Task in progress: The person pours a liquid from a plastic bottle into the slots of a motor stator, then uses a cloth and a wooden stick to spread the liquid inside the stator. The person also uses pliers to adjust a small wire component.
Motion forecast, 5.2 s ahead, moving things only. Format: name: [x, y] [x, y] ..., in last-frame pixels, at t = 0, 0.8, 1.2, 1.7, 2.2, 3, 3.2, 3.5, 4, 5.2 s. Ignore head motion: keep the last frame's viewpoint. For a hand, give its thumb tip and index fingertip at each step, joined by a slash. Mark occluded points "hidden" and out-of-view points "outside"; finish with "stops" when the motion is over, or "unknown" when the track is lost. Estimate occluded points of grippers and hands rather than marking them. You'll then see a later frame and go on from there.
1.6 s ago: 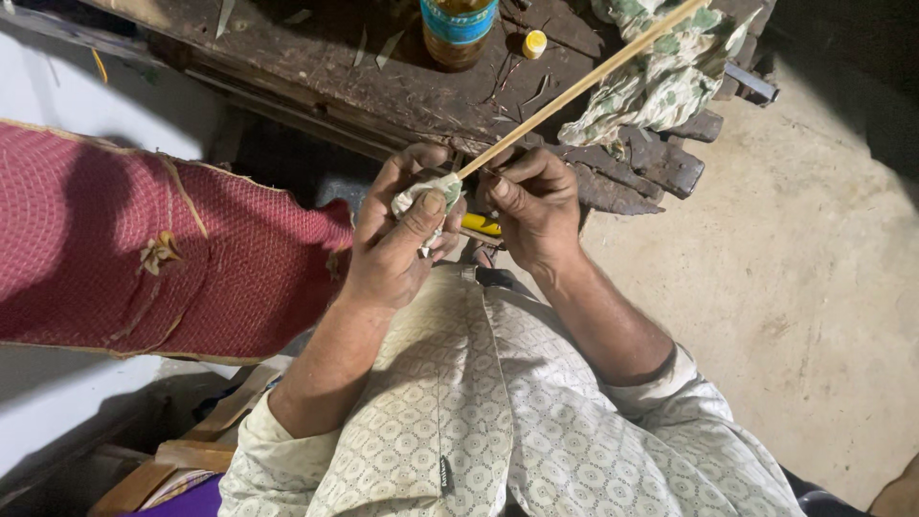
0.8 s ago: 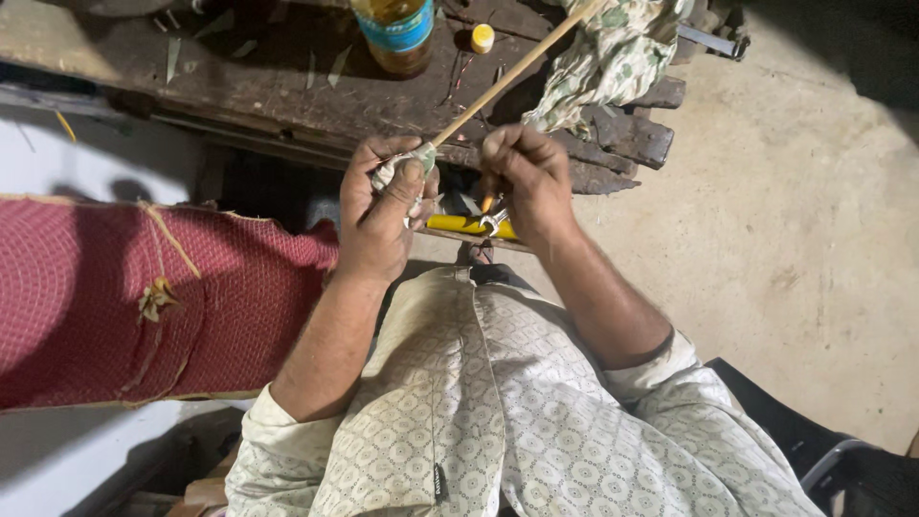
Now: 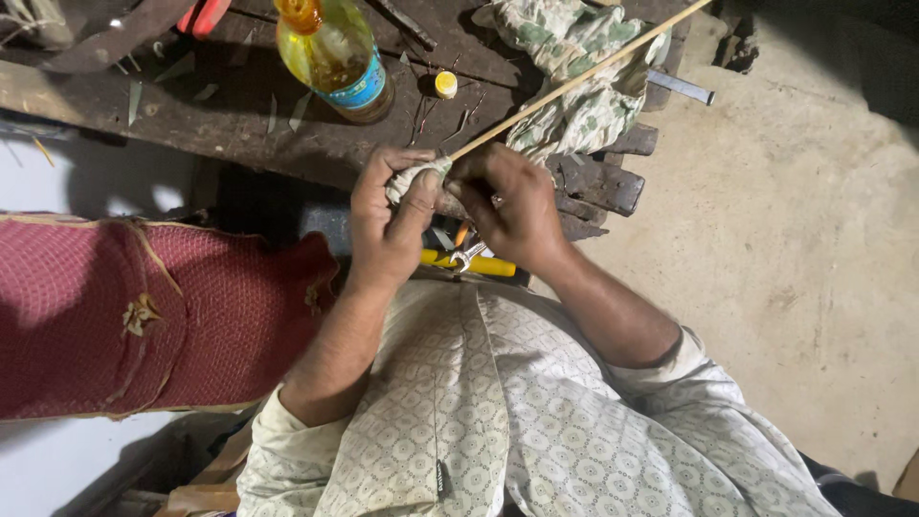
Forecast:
wooden stick with cloth swab: [448, 161] [395, 179] [411, 173] [412, 143] [413, 148] [385, 165] [382, 178] [380, 197] [401, 206] [448, 215]
yellow-orange handled pliers: [462, 233] [462, 233] [462, 233] [462, 233] [462, 233] [462, 233] [462, 233] [462, 233] [462, 233] [503, 255]
wooden tool drawer: [462, 253] [462, 253] [462, 253] [462, 253] [462, 253] [462, 253] [462, 253] [469, 244] [492, 234] [480, 256]
left hand: [431, 178]/[428, 164] [416, 176]/[419, 176] [410, 175]/[403, 175] [400, 153]/[386, 155] [399, 161]/[383, 160] [372, 170]/[359, 171] [367, 184]/[354, 183] [367, 202]/[353, 204] [386, 206]/[374, 203] [432, 212]/[423, 208]
right hand: [460, 187]/[466, 183] [447, 192]/[430, 181] [420, 194]/[422, 179] [415, 203]/[425, 166] [412, 205]/[424, 170] [473, 240]/[474, 234] [461, 251]/[463, 241] [494, 240]/[501, 227] [504, 215]/[520, 208] [500, 256]/[521, 255]

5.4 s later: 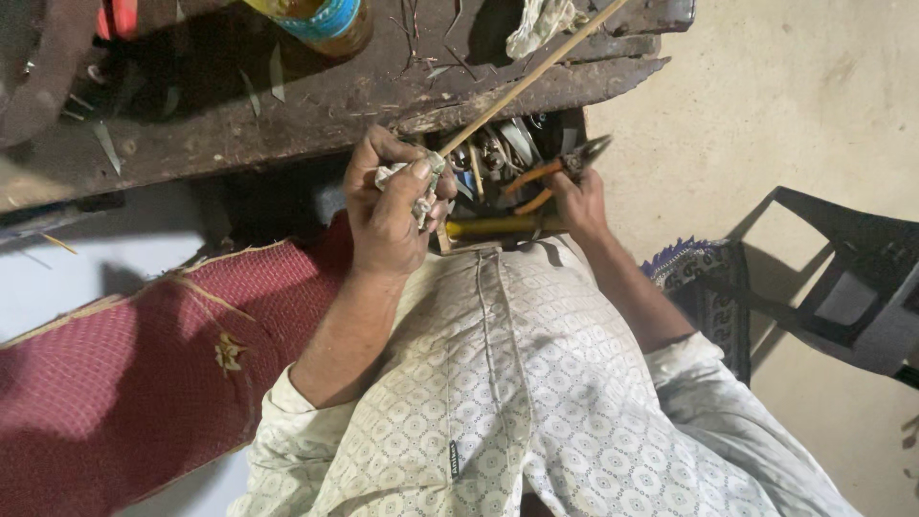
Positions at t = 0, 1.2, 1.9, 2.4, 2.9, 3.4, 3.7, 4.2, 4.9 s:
wooden stick with cloth swab: [437, 158] [429, 143] [431, 144] [438, 156] [439, 173] [426, 162] [426, 188] [408, 157] [414, 179]
yellow-orange handled pliers: [560, 168] [517, 184] [514, 180] [515, 204] [517, 221] [519, 202] [510, 248] [508, 190] [500, 229]
left hand: [422, 162]/[411, 164] [417, 157]/[401, 161] [420, 160]/[406, 166] [427, 174]/[413, 173] [428, 194]/[415, 177] [420, 187]/[409, 164] [417, 201]/[408, 180] [407, 186]/[393, 163] [407, 201]/[393, 176]
right hand: [550, 174]/[544, 166] [564, 197]/[561, 185] [556, 209]/[559, 184] [538, 237]/[562, 216] [533, 257]/[552, 179] [528, 246]/[558, 199] [560, 267]/[531, 225] [527, 218]/[576, 186] [536, 275]/[520, 269]

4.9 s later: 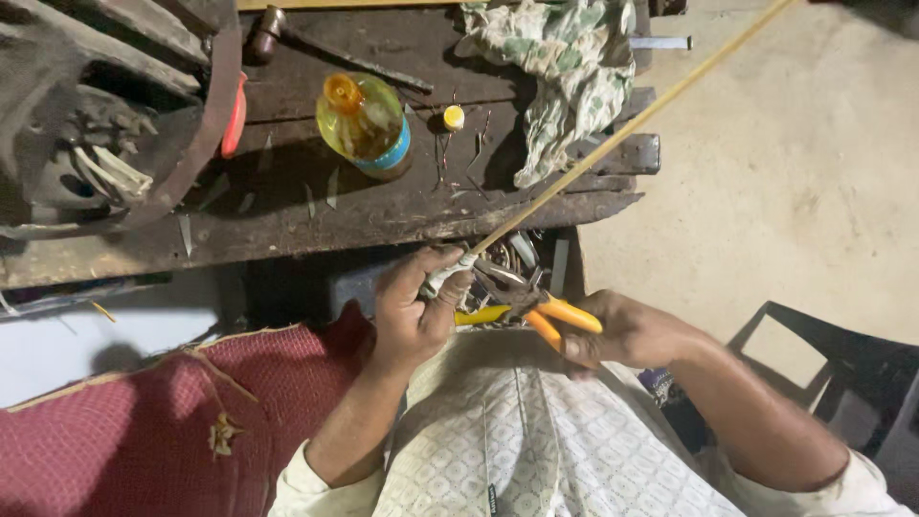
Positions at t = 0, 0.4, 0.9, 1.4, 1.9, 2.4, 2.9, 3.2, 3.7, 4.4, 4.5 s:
wooden stick with cloth swab: [471, 257] [420, 260] [426, 265] [430, 246] [240, 334] [316, 233] [408, 172] [502, 166] [533, 284] stops
yellow-orange handled pliers: [534, 303] [568, 175] [569, 156] stops
left hand: [464, 274]/[455, 255] [413, 272]/[413, 255] [419, 266]/[417, 263] [295, 290]/[309, 271] [289, 321]/[287, 310] [341, 264]/[332, 230] [425, 205]/[418, 184] [499, 183]/[479, 160] [523, 298]/[529, 294] [530, 303]/[518, 274] [529, 302]/[521, 277]
right hand: [565, 343]/[547, 342] [579, 208]/[588, 181] [497, 256]/[491, 232] [507, 245]/[496, 231] [460, 286]/[454, 281] outside outside [528, 175]/[512, 156] [555, 260]/[545, 238] [554, 278]/[539, 237] [545, 275]/[536, 246]

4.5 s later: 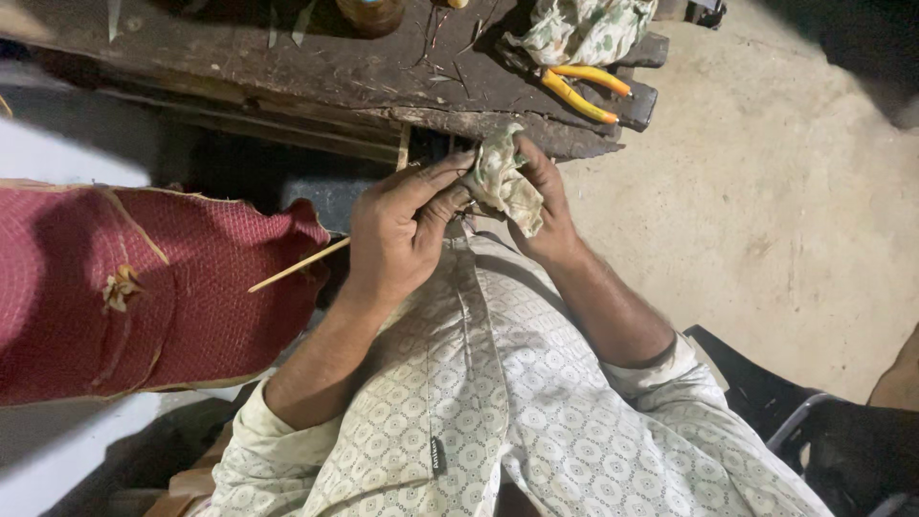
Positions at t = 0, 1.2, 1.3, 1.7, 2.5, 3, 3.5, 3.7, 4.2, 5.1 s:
wooden stick with cloth swab: [475, 182] [466, 170] [466, 171] [491, 219] [527, 68] [526, 67] [528, 104] [533, 100] [516, 82] [469, 48]
left hand: [465, 188]/[465, 157] [456, 170]/[461, 149] [456, 169]/[463, 149] [467, 225]/[473, 214] [526, 60]/[525, 47] [511, 60]/[524, 21] [513, 104]/[516, 87] [515, 107]/[511, 85] [504, 91]/[489, 71] [458, 63]/[450, 58]
right hand: [495, 186]/[495, 152] [498, 236]/[488, 221] [505, 239]/[497, 225] [520, 219]/[538, 210] [552, 52]/[522, 62] [545, 53]/[537, 42] [536, 34]/[533, 47] [524, 47]/[523, 58] [532, 111]/[524, 105] [506, 141]/[504, 118]

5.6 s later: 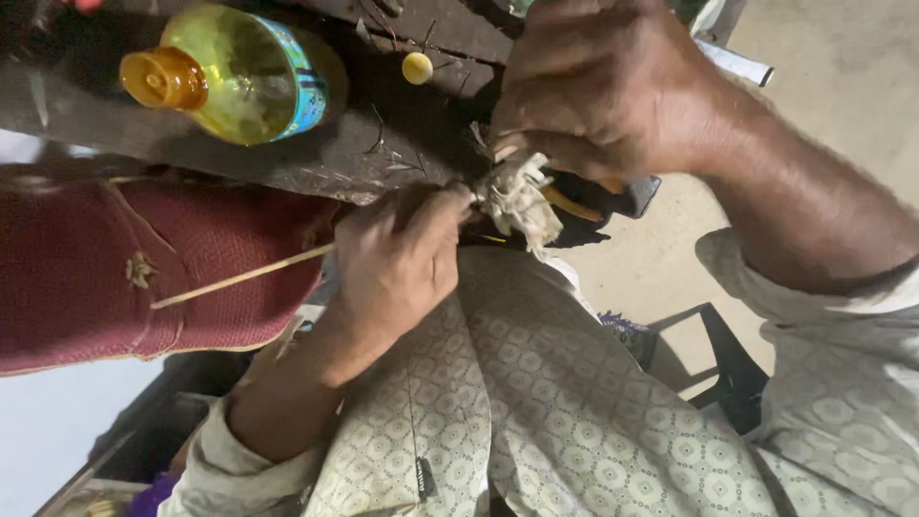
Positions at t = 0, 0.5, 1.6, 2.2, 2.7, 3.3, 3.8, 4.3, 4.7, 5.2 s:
wooden stick with cloth swab: [484, 197] [499, 154] [512, 196] [452, 117] [397, 54] [398, 80] [372, 54] [361, 59] [365, 56] [379, 59]
left hand: [463, 198]/[467, 188] [472, 166]/[461, 163] [486, 202]/[492, 186] [449, 144]/[447, 108] [391, 83]/[388, 77] [383, 95]/[388, 72] [372, 89]/[376, 65] [361, 77]/[361, 47] [370, 77]/[367, 44] [376, 77]/[382, 41]
right hand: [514, 157]/[525, 131] [528, 167]/[504, 161] [509, 172]/[517, 155] [483, 122]/[458, 114] [414, 122]/[419, 52] [420, 94]/[441, 88] [415, 65]/[413, 85] [409, 92]/[412, 69] [418, 72]/[414, 54] [429, 73]/[430, 56]

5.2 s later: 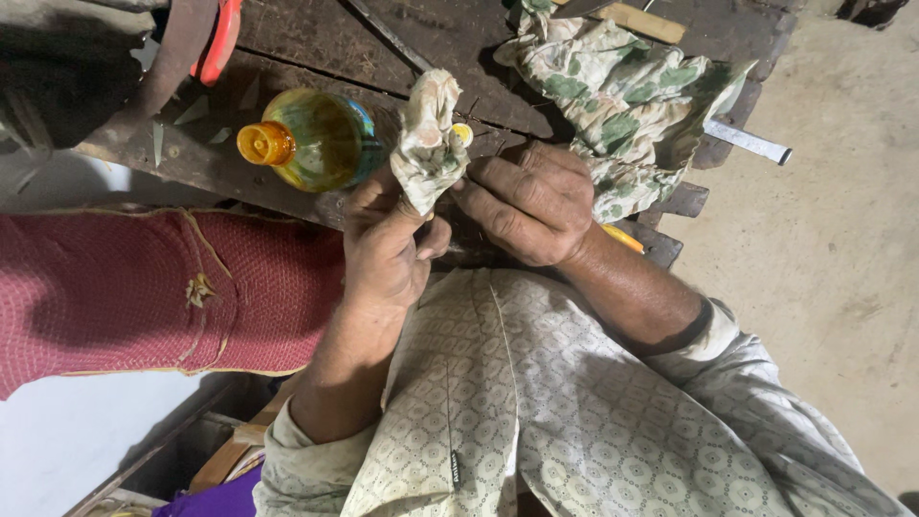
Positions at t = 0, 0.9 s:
left hand: [418, 187]/[426, 158] [439, 199]/[439, 181]
right hand: [460, 191]/[461, 182] [466, 200]/[468, 206]

